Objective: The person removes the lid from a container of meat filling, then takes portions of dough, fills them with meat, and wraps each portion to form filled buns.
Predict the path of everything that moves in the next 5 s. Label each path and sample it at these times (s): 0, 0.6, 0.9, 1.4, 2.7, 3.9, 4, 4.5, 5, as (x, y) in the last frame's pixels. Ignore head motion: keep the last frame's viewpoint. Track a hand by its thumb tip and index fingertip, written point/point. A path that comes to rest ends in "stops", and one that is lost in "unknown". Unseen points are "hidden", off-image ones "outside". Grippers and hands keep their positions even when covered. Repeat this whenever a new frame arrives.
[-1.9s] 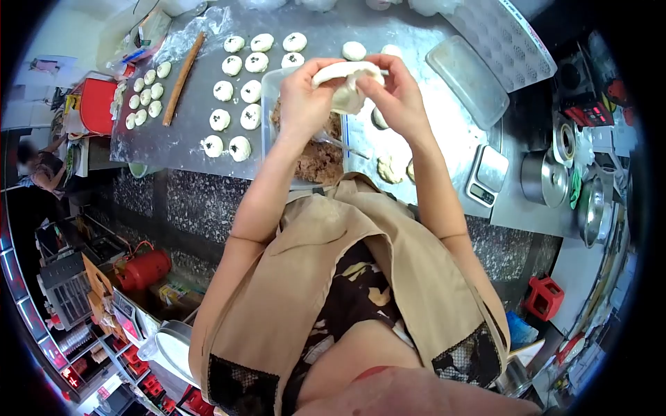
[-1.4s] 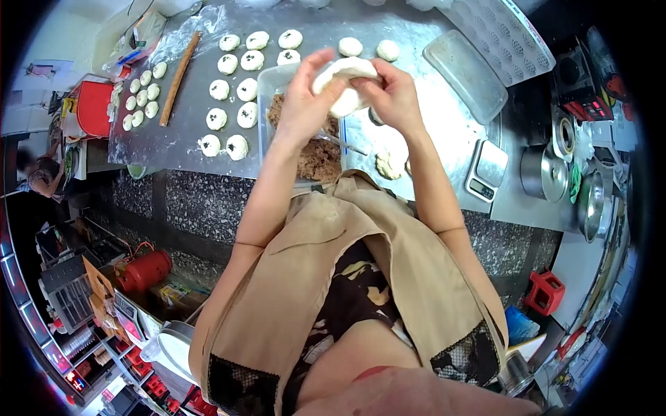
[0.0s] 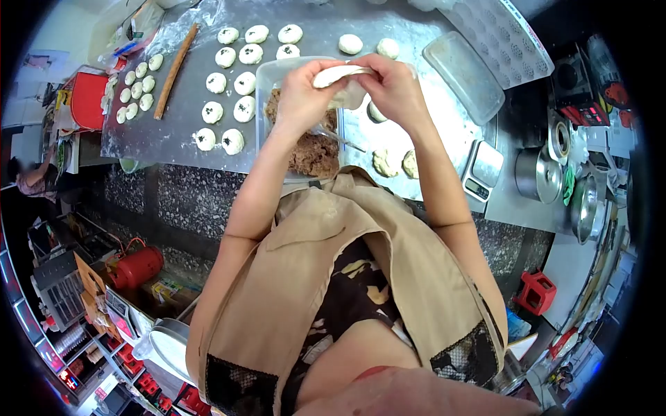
white dough portion (bun): (342, 82) (330, 100) (279, 114) (257, 167) (265, 162) (275, 129) (285, 132) (305, 144) (300, 144)
metal spoon: (338, 138) (338, 138) (338, 138) (288, 144) (324, 158) (302, 148) (302, 148) hidden hidden
left hand: (341, 77)/(341, 62) (332, 94)/(334, 80) (278, 112)/(272, 101) (243, 164)/(249, 152) (245, 159)/(257, 146) (244, 122)/(269, 106) (263, 121)/(285, 108) (304, 130)/(310, 120) (285, 116)/(309, 116)
right hand: (356, 75)/(354, 65) (344, 100)/(343, 96) (337, 132)/(339, 115) (328, 149)/(326, 146) (351, 148)/(350, 153) (315, 131)/(310, 108) (314, 139)/(301, 125) (322, 146)/(316, 128) (321, 141)/(328, 130)

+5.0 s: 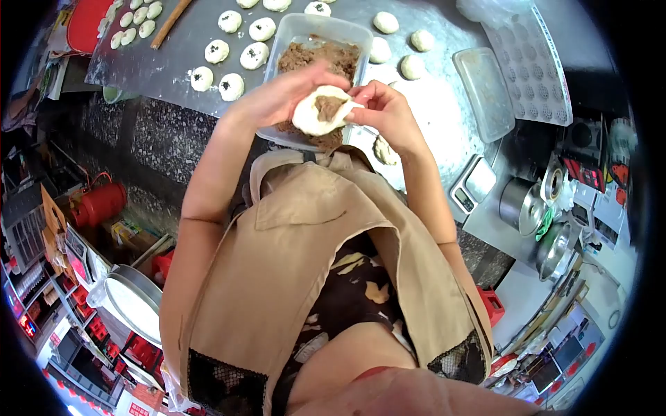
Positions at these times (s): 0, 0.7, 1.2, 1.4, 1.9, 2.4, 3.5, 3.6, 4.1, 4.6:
white dough portion (bun): (324, 110) (335, 99) (348, 113) (350, 104) (383, 92) (395, 108) (403, 102) (416, 91) (444, 63) hidden
left hand: (320, 76)/(340, 83) (357, 120)/(335, 86) (374, 153)/(378, 54) (380, 128)/(386, 61) (400, 74)/(390, 46) (413, 133)/(427, 73) (434, 97)/(430, 55) (452, 97)/(436, 47) (375, 27)/(367, 12) (366, 64)/(364, 44)
right hand: (348, 115)/(358, 105) (354, 118)/(358, 91) (365, 131)/(369, 76) (377, 101)/(387, 53) (422, 82)/(387, 59) (416, 89)/(381, 67) (420, 87)/(401, 70) (422, 82)/(404, 66) (444, 49)/(446, 51) (418, 158)/(436, 140)

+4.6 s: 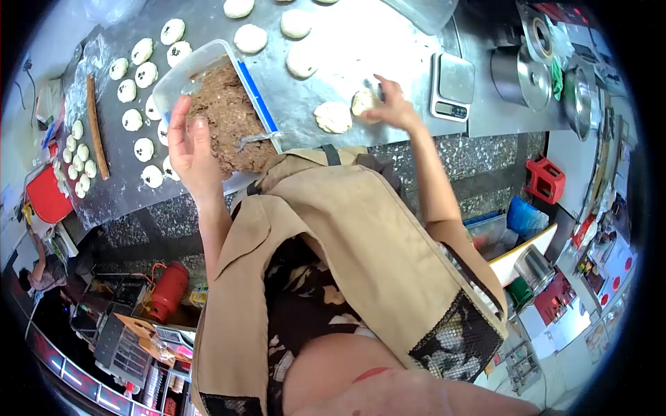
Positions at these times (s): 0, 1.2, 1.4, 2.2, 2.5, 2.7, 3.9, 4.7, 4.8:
white dough portion (bun): (364, 104) (173, 158) (182, 144) (190, 135) (187, 149) (186, 140) (185, 115) (190, 115) (196, 117)
left hand: (199, 120)/(186, 99) (148, 176)/(143, 135) (163, 162)/(138, 139) (170, 166)/(146, 141) (180, 165)/(154, 142) (179, 157)/(150, 131) (170, 124)/(159, 104) (173, 116)/(164, 95) (183, 120)/(176, 102)
right hand: (364, 108)/(374, 74) (183, 176)/(169, 140) (196, 152)/(174, 114) (204, 144)/(195, 105) (202, 146)/(188, 132) (200, 138)/(174, 121) (195, 110)/(188, 91) (201, 105)/(200, 99) (207, 111)/(206, 106)

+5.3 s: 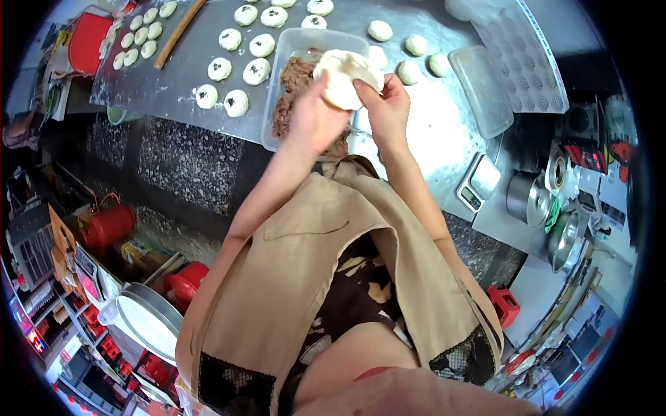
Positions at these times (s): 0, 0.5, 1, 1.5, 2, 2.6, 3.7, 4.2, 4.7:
white dough portion (bun): (349, 78) (233, 102) (273, 135) (274, 132) (281, 131) (314, 111) (324, 116) (326, 113) (332, 106)
metal spoon: (359, 131) (329, 119) (321, 134) (333, 137) (325, 123) (331, 107) hidden hidden hidden
left hand: (329, 73)/(337, 56) (232, 96)/(226, 86) (264, 128)/(268, 119) (271, 130)/(271, 119) (257, 120)/(277, 111) (274, 101)/(307, 92) (326, 108)/(336, 93) (322, 81)/(326, 66) (349, 122)/(318, 93)
right hand: (358, 81)/(367, 82) (351, 131)/(342, 117) (342, 139)/(344, 141) (347, 138)/(349, 137) (347, 129)/(346, 127) (368, 125)/(354, 106) (346, 114)/(347, 97) (349, 112)/(345, 100) (351, 113)/(350, 91)

